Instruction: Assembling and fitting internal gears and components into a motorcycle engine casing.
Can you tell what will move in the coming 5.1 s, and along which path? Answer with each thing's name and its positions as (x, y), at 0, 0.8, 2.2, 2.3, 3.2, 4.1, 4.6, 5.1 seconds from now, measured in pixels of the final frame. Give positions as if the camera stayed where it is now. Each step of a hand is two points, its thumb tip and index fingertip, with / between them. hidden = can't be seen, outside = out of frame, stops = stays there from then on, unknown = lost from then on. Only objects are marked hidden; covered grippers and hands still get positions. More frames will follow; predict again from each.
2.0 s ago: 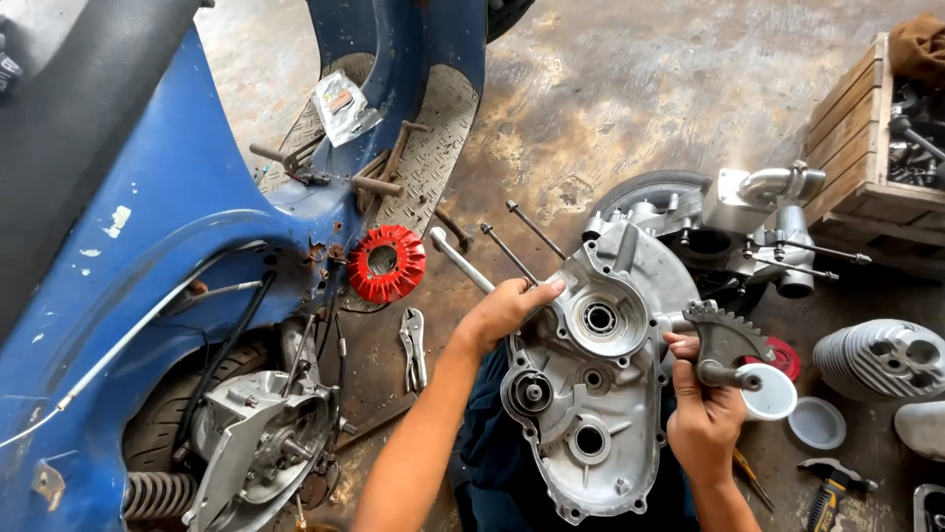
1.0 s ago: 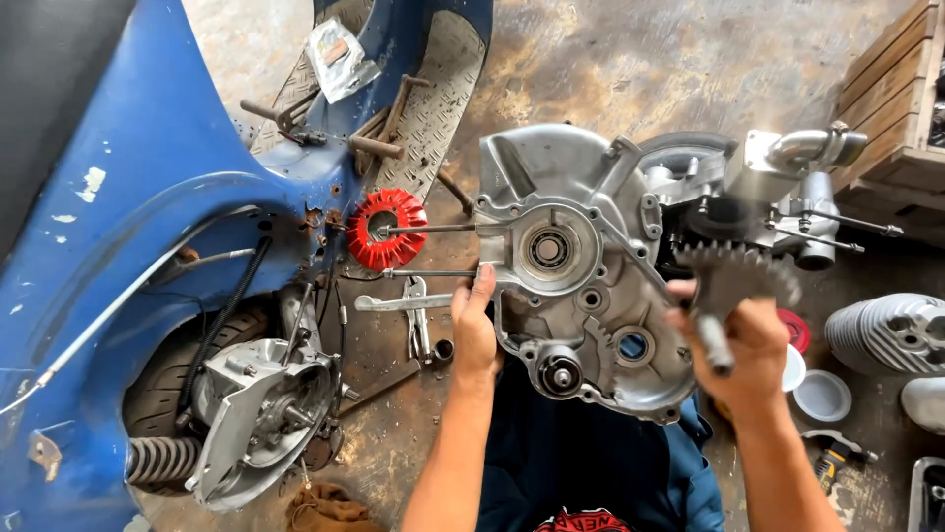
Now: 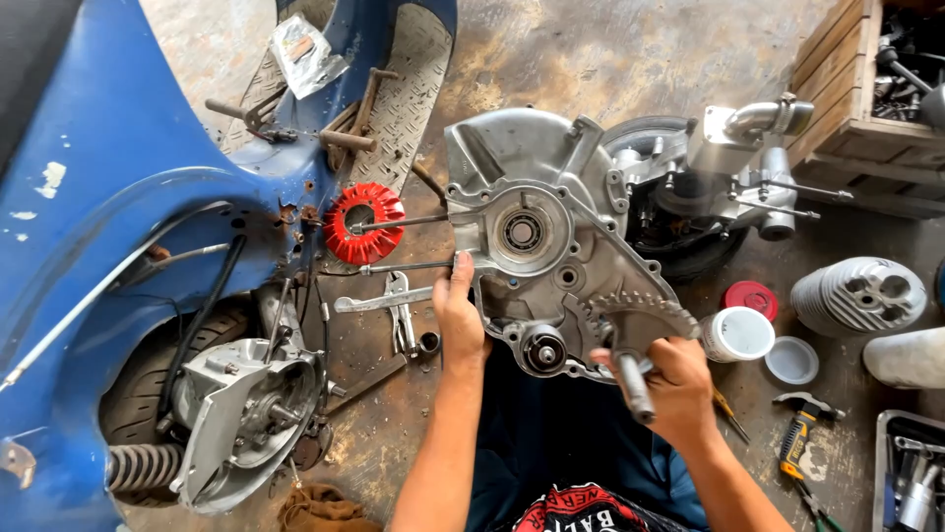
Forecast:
silver engine crankcase half: (543, 251) (526, 243) (529, 238) (530, 238) (525, 243) (523, 238) stops
toothed kickstart sector gear with shaft: (635, 334) (657, 329) (611, 378) (607, 382) (613, 387) (618, 361) (630, 355) (700, 328)
left hand: (459, 262)/(472, 256) (443, 275)/(460, 266) (443, 281)/(460, 265) (444, 281)/(463, 265) (448, 286)/(452, 255) (445, 282)/(451, 256) (446, 281)/(455, 259) (439, 279)/(453, 263)
right hand: (602, 356)/(649, 382) (621, 350)/(656, 341) (608, 385)/(614, 349) (595, 386)/(605, 360) (578, 392)/(590, 359) (638, 388)/(587, 363) (660, 390)/(606, 364) (704, 361)/(708, 277)

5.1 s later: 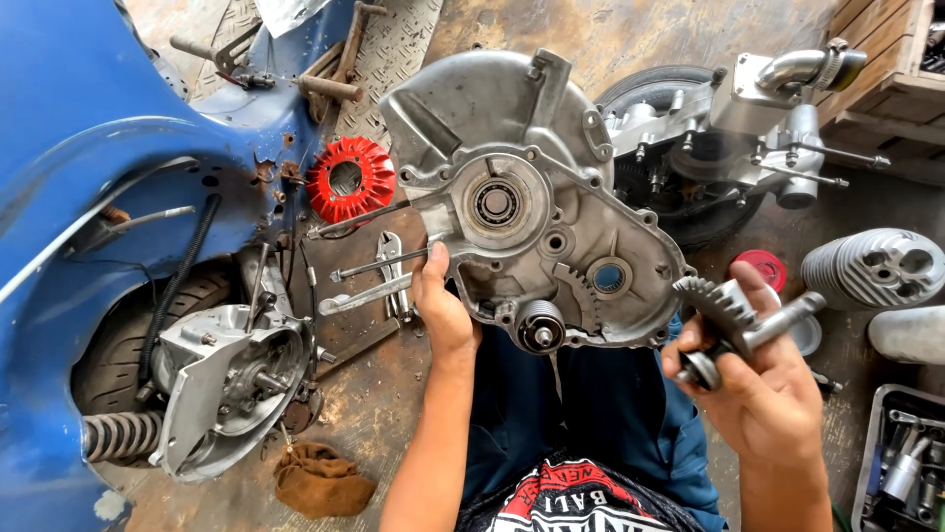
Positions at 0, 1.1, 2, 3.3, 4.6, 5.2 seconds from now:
toothed kickstart sector gear with shaft: (723, 322) (696, 371) (672, 366) (675, 365) (691, 369) (644, 373)
left hand: (432, 254)/(448, 236) (435, 252)/(459, 236) (437, 251)/(453, 237) (439, 256)/(456, 246) (444, 256)/(460, 238) (446, 255)/(472, 248)
right hand: (726, 360)/(736, 264) (719, 369)/(722, 326) (686, 375)/(710, 312) (692, 359)/(720, 345) (726, 370)/(734, 357) (611, 411)/(643, 393)

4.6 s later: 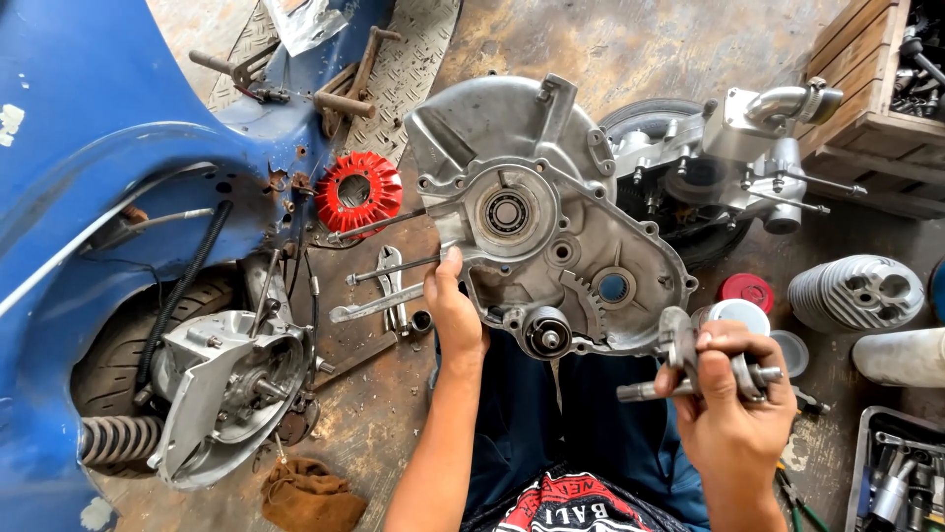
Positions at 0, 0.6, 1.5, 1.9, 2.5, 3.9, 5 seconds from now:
toothed kickstart sector gear with shaft: (682, 362) (638, 368) (616, 368) (611, 363) (615, 356) (611, 363) (608, 362)
right hand: (714, 361)/(721, 350) (606, 406)/(638, 385) (591, 410)/(611, 377) (586, 397)/(612, 372) (579, 391)/(609, 368) (577, 398)/(605, 376) (575, 400)/(602, 376)

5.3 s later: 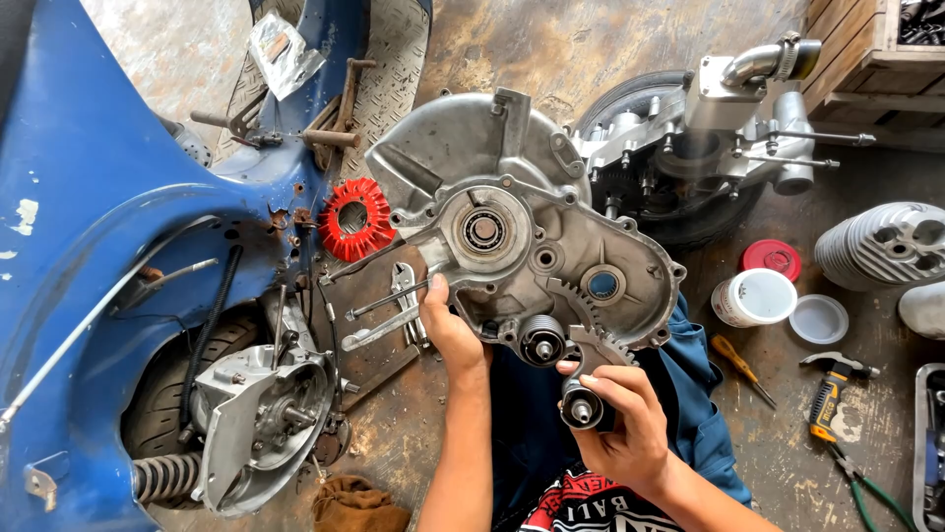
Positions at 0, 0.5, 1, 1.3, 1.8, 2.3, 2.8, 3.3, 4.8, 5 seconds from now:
toothed kickstart sector gear with shaft: (595, 364) (593, 367) (593, 367) (593, 367) (594, 367) (592, 365) (593, 366) (593, 366) (618, 353) (629, 345)
right hand: (567, 404)/(586, 378) (567, 408)/(583, 383) (567, 407)/(583, 383) (567, 406)/(584, 381) (567, 404)/(582, 380) (569, 404)/(582, 379) (569, 404)/(582, 378) (567, 405)/(582, 378) (591, 398)/(617, 365) (602, 392)/(633, 359)

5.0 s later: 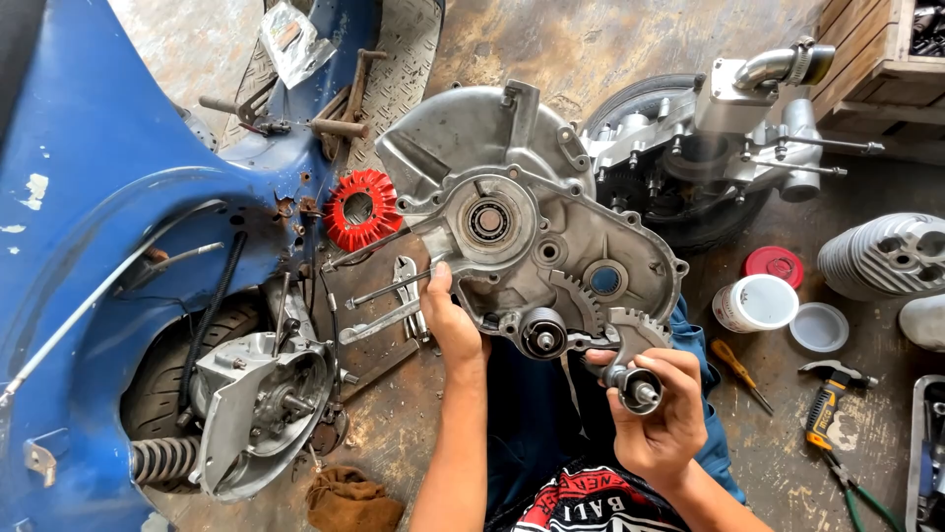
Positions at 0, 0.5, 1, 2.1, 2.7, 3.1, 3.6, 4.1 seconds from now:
silver engine crankcase half: (517, 223) (516, 222) (516, 221) (509, 229) (470, 203) (461, 198) (459, 202) (453, 215)
toothed kickstart sector gear with shaft: (635, 344) (647, 339) (650, 340) (706, 346) (702, 313) (698, 308) (678, 308) (678, 304)
left hand: (438, 272)/(462, 257) (436, 268)/(461, 259) (435, 269)/(462, 258) (459, 282)/(442, 243) (448, 284)/(417, 250) (454, 288)/(420, 256) (464, 298)/(414, 261) (456, 307)/(409, 268)
right hand: (607, 390)/(639, 359) (621, 387)/(652, 355) (628, 382)/(660, 353) (724, 375)/(755, 349) (729, 342)/(748, 314) (735, 322)/(741, 303) (711, 320)/(720, 300) (719, 317)/(719, 298)

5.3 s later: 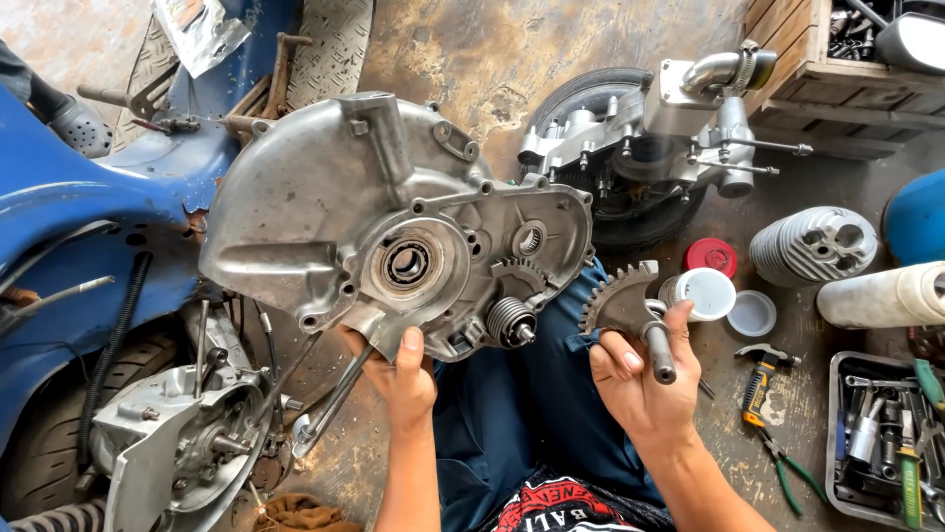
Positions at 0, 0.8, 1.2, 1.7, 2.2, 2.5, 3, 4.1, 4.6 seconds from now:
toothed kickstart sector gear with shaft: (631, 310) (625, 313) (618, 311) (617, 305) (624, 304) (621, 316) (617, 328) (614, 335) (614, 345)
right hand: (694, 300)/(655, 325) (682, 308)/(652, 336) (676, 304)/(642, 326) (675, 301)/(636, 311) (678, 299)/(650, 311) (670, 317)/(640, 331) (669, 325)/(626, 329) (661, 327)/(625, 324) (667, 341)/(621, 322)

